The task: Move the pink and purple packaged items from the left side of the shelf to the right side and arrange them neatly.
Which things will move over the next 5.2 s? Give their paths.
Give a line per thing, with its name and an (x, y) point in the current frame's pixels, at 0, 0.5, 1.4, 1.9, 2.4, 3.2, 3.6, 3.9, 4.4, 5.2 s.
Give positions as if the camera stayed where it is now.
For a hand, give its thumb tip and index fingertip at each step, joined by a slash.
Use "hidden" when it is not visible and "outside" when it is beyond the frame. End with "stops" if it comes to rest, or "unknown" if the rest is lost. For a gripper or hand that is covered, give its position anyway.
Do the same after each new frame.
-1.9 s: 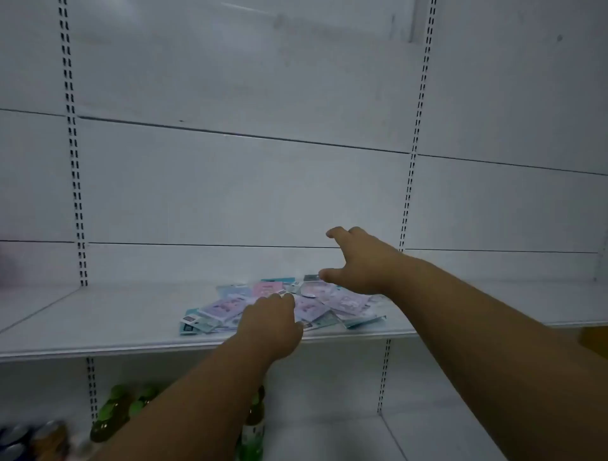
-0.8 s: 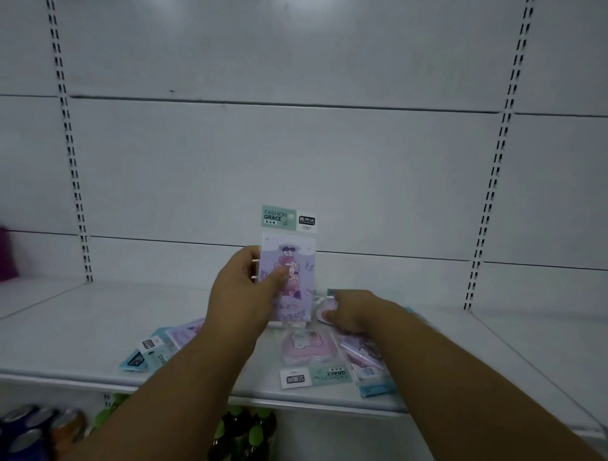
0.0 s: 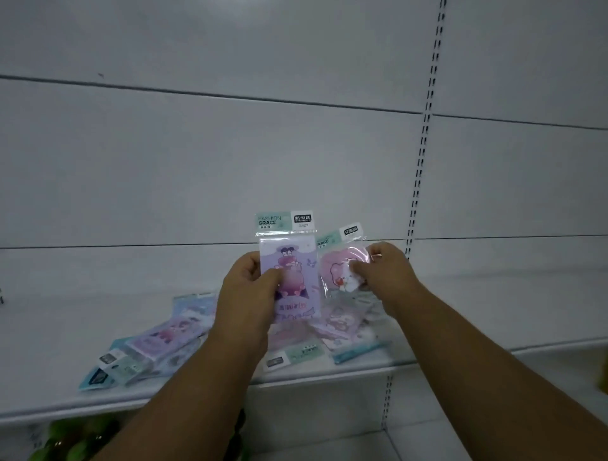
purple cartoon character packet: (289, 271) (494, 282) (499, 311) (477, 302) stops
pink heart-shaped bear packet: (343, 265) (573, 262) (584, 259) (597, 266) (586, 298) hidden hidden hidden hidden (591, 295)
purple bunny packet: (338, 319) (338, 319) (338, 319) (338, 319) (338, 319) (338, 319) (338, 319) (347, 304) (335, 259) (374, 266)
blue mermaid packet with teal header: hidden (357, 300) (357, 300) (357, 300) (357, 300) (357, 300) (357, 300) (357, 300) (350, 298) (438, 242)
left hand: (279, 270)/(282, 259) (484, 278)/(494, 274) (491, 305)/(481, 297) (570, 256)/(541, 247) (557, 290)/(537, 273) (426, 310)/(413, 306) (360, 306)/(338, 297) (358, 321)/(320, 292) (333, 267)/(330, 262) (372, 269)/(367, 267)
right hand: (352, 262)/(361, 257) (590, 264)/(602, 257) (603, 259)/(607, 253) outside (600, 295)/outside (468, 268)/(451, 235) (415, 275)/(406, 245) (393, 273)/(385, 248) (362, 304)/(370, 301) (460, 256)/(459, 246)

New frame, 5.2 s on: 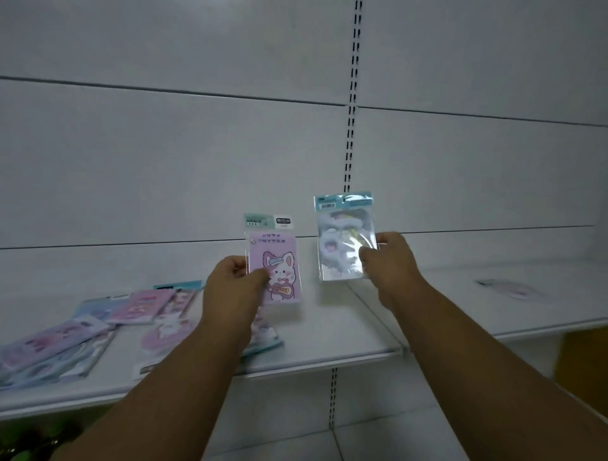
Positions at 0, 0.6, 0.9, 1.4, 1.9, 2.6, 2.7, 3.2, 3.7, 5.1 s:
purple bunny packet: (274, 264) (424, 287) (435, 301) hidden hidden (425, 304) stops
blue mermaid packet with teal header: (345, 238) (461, 230) (452, 238) (522, 254) (574, 271) (581, 279) stops
purple cat character packet: (244, 288) (244, 288) (244, 288) (244, 288) (244, 288) (244, 288) (244, 288) (244, 288) (244, 288) (161, 272)
pink packet with teal header: (262, 337) (262, 337) (262, 337) (262, 337) (262, 337) (262, 337) (262, 337) (262, 337) (262, 337) (275, 275)
left hand: (265, 268)/(259, 265) (419, 286)/(410, 290) (428, 298)/(413, 299) (508, 241)/(510, 244) (559, 262)/(554, 265) (518, 256)/(500, 252) (490, 260)/(471, 255) (292, 346)/(271, 339) (244, 302)/(225, 299) (162, 286)/(160, 276)
right hand: (363, 252)/(366, 241) (495, 239)/(500, 230) (485, 245)/(489, 236) (563, 257)/(563, 258) outside (546, 225)/(540, 206) (519, 226)/(511, 204) (308, 274)/(304, 241) (255, 260)/(260, 242) (269, 254)/(280, 239)

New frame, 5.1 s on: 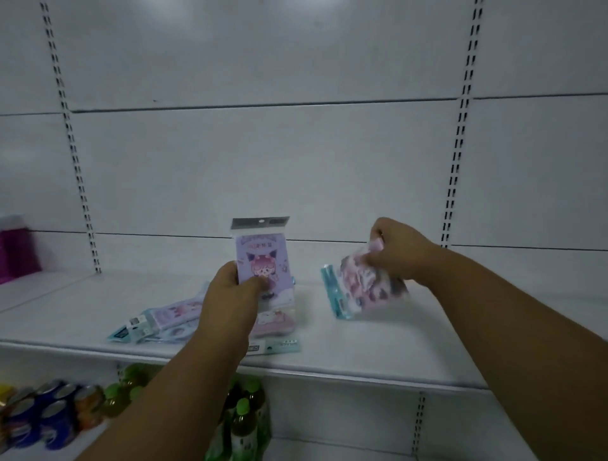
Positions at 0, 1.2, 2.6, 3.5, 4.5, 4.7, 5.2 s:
purple cat character packet: (263, 266) (540, 324) hidden (522, 314) stops
pink packet with teal header: (365, 281) outside outside hidden hidden hidden hidden
pink heart-shaped bear packet: (272, 327) (272, 327) (272, 327) (272, 327) (282, 336) (259, 316) (143, 267)
left hand: (263, 279)/(262, 270) (550, 326)/(530, 321) outside (395, 400)/(369, 375) (290, 320)/(272, 310) (260, 296)/(253, 289) (130, 260)/(119, 264)
right hand: (359, 259)/(372, 245) outside outside (425, 316)/(415, 269) (286, 274)/(296, 258) (283, 261)/(292, 250) (227, 294)/(243, 292)

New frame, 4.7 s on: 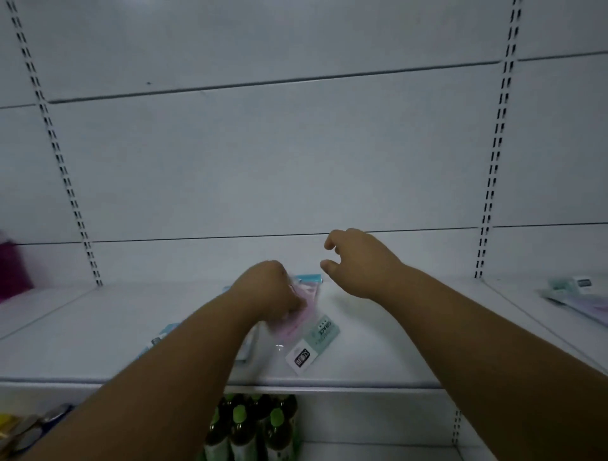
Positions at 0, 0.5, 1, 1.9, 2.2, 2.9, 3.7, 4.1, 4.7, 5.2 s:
pink heart-shaped bear packet: (297, 323) (147, 282) (187, 289) (594, 253) outside outside hidden hidden hidden hidden
small pink cartoon packet: (271, 290) (267, 288) (285, 249) (595, 300) (597, 312) stops
purple cartoon character packet: (208, 329) (208, 329) (208, 329) (208, 329) (208, 329) (208, 329) (208, 329) (208, 329) (208, 329) (204, 297)
left hand: (296, 300)/(286, 293) (144, 273)/(129, 279) (186, 292)/(182, 286) (565, 266)/(552, 257) outside outside outside (494, 362)/(457, 342) (281, 322)/(268, 315) (241, 325)/(214, 295)
right hand: (321, 260)/(326, 246) (254, 301)/(269, 296) (288, 266)/(284, 258) outside outside outside outside (600, 302)/(566, 249) (308, 267)/(310, 242) (259, 275)/(270, 262)

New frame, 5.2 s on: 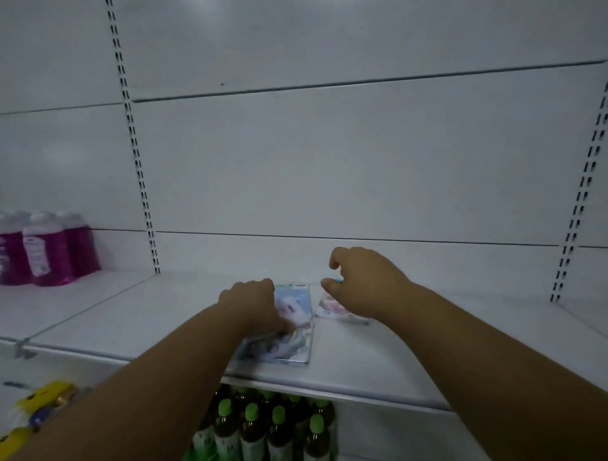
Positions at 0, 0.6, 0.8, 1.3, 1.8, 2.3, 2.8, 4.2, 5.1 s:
purple cartoon character packet: (258, 293) (276, 255) (268, 252) (341, 250) outside outside outside hidden hidden
pink packet with teal header: (337, 308) (340, 296) (337, 294) (443, 239) outside outside outside outside outside
left hand: (299, 326)/(270, 293) (263, 243)/(260, 241) (254, 238)/(251, 241) (339, 252)/(326, 238) outside outside outside outside outside
right hand: (323, 277)/(332, 265) (316, 301)/(347, 294) (317, 304)/(353, 287) (455, 270)/(452, 249) outside outside outside outside outside

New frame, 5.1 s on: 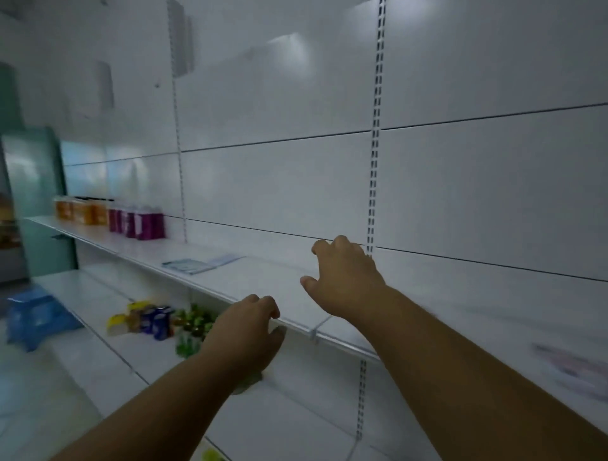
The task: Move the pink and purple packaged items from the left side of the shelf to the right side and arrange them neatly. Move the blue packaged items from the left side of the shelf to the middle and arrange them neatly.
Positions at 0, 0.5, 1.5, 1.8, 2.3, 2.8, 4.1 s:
blue mermaid packet with teal header: (187, 266) (187, 266) (185, 270) (183, 276) (187, 248) (277, 245) outside
small light blue cartoon packet: (224, 259) (224, 259) (219, 261) (222, 260) (228, 253) (290, 230) (382, 305)
left hand: (287, 321)/(281, 311) (203, 280)/(200, 274) (163, 264)/(150, 261) (151, 266)/(142, 263) (152, 243)/(152, 245) (240, 250)/(242, 249) (581, 337)/(563, 332)
right hand: (301, 272)/(315, 248) (205, 243)/(220, 229) (198, 254)/(206, 256) (202, 257)/(213, 257) (215, 248)/(224, 245) (282, 236)/(286, 228) outside

